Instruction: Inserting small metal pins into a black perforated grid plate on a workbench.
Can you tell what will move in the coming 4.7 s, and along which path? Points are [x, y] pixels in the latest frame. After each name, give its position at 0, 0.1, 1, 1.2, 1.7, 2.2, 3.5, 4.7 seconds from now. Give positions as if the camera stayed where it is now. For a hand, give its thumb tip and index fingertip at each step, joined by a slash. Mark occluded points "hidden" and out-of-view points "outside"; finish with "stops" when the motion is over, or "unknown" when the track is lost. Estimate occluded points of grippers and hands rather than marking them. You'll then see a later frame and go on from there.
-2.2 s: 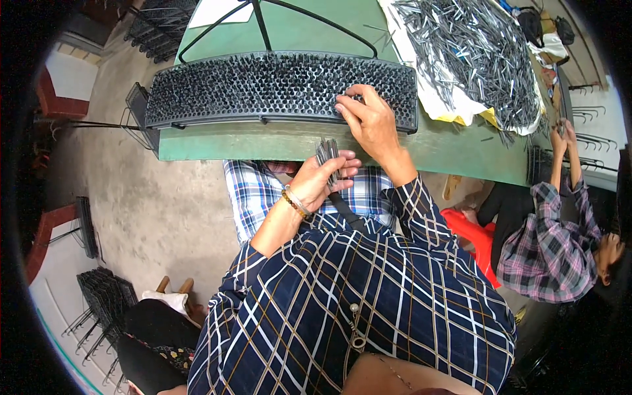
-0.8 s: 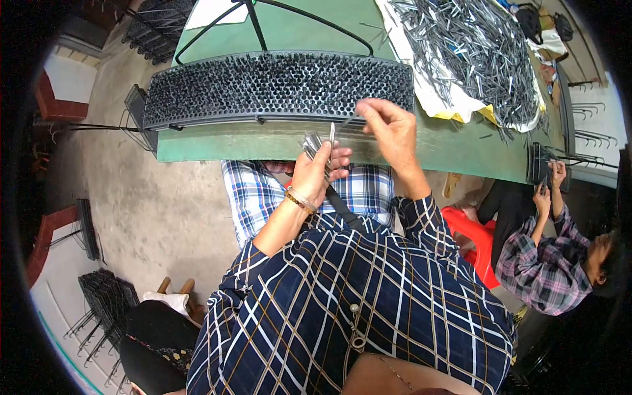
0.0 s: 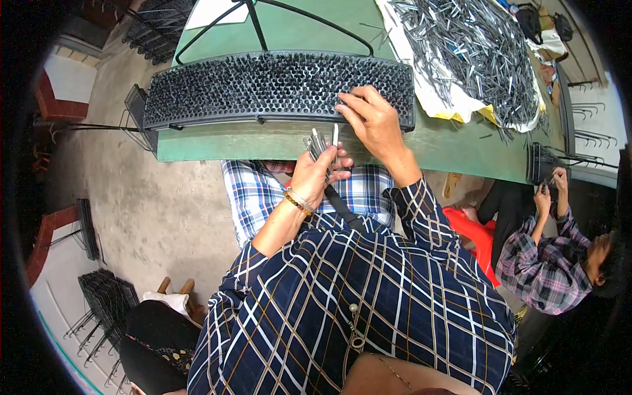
bundle of metal pins: [320, 149] [319, 149] [317, 149] [318, 148] [320, 149] [318, 148] hidden [332, 157]
right hand: [344, 107]/[344, 96] [342, 115]/[344, 104] [362, 105]/[361, 99] [363, 95]/[362, 88] [352, 105]/[351, 97] [353, 114]/[356, 101] [359, 107]/[359, 101] [360, 107]/[361, 102]

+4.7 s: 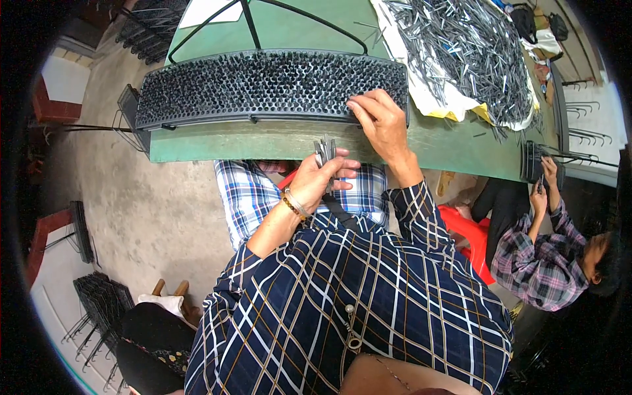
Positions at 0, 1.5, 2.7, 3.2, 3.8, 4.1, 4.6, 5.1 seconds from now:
small metal pin: hidden hidden [341, 148] [374, 108] stops
right hand: [355, 106]/[356, 100] [362, 105]/[364, 101] [349, 144]/[346, 143] [385, 101]/[383, 96] [373, 108]/[375, 102] [380, 102]/[380, 96] [381, 105]/[380, 99] [378, 108]/[377, 102]

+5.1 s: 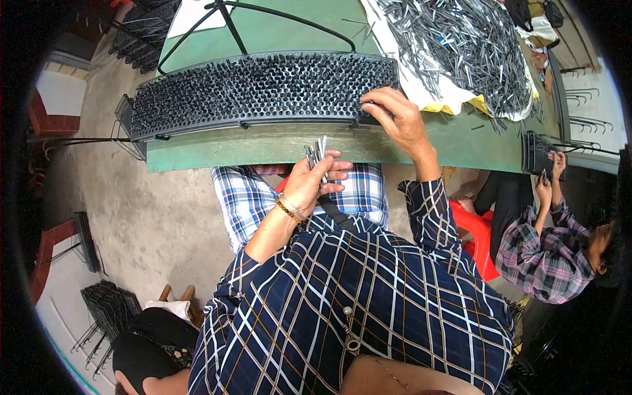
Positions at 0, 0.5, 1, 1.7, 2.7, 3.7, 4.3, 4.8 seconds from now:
bundle of metal pins: [318, 156] [318, 157] [318, 157] [329, 162] [325, 168] stops
right hand: [368, 106]/[367, 100] [362, 109]/[360, 100] [367, 104]/[369, 93] [352, 133]/[352, 126] [388, 97]/[388, 92] [380, 106]/[383, 97] stops

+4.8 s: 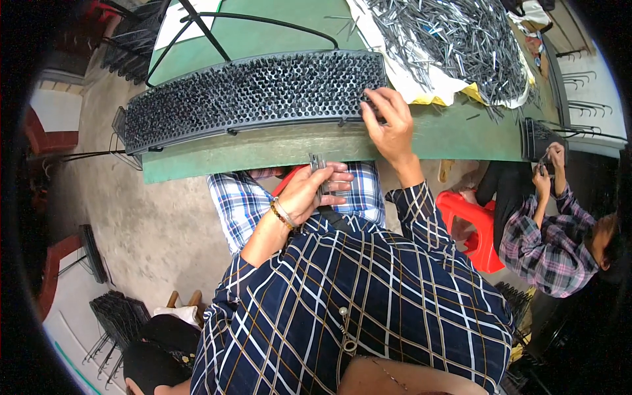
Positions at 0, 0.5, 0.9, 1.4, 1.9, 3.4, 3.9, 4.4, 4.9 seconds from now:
small metal pin: hidden [329, 163] [355, 143] [390, 94] [389, 97] [377, 95] [376, 99] hidden hidden
right hand: [368, 103]/[369, 93] [334, 157]/[331, 157] [367, 129]/[359, 123] [398, 91]/[396, 84] [397, 95]/[396, 89] [382, 95]/[383, 87] [380, 99]/[383, 90] [378, 102]/[383, 96] [332, 160]/[328, 158]

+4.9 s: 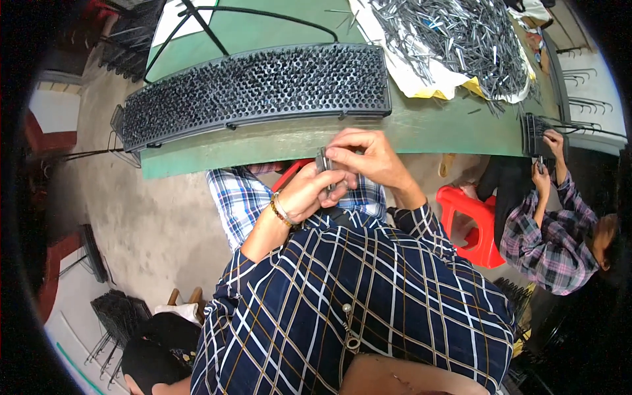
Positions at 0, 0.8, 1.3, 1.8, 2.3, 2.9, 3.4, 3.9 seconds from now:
bundle of metal pins: [324, 168] [319, 164] [314, 160] [310, 156] [314, 163] stops
small metal pin: hidden [389, 87] [341, 147] [324, 162] [329, 162] [346, 141] [366, 95] [365, 98]
left hand: [343, 173]/[354, 176] [334, 170]/[340, 164] [329, 157]/[335, 156] [320, 149]/[330, 147] [330, 161]/[338, 163] [325, 154]/[335, 154] [324, 158]/[335, 160] [323, 157]/[333, 159]
right hand: [334, 155]/[329, 153] [394, 85]/[393, 80] [351, 137]/[343, 130] [342, 175]/[333, 165] [333, 152]/[328, 152] [356, 132]/[354, 126] [375, 95]/[372, 89] [376, 98]/[370, 91]

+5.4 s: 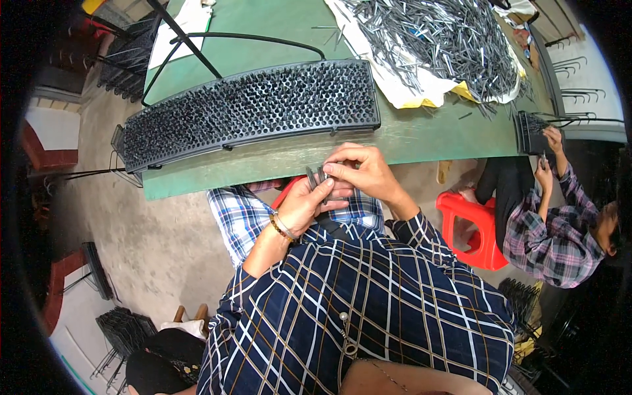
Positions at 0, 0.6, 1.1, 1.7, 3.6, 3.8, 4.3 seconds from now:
bundle of metal pins: [317, 180] [312, 172] [310, 175] [305, 176] [306, 176] [308, 177] [313, 177]
small metal pin: [325, 177] [329, 168] [328, 171] [347, 147] [361, 110] stops
left hand: [331, 180]/[343, 177] [325, 169]/[337, 170] [320, 173]/[324, 172] [318, 172]/[329, 173] [318, 174]/[330, 176] unknown
right hand: [330, 170]/[328, 165] [338, 159]/[335, 156] [333, 161]/[332, 159] [356, 141]/[353, 136] [369, 110]/[368, 101] stops

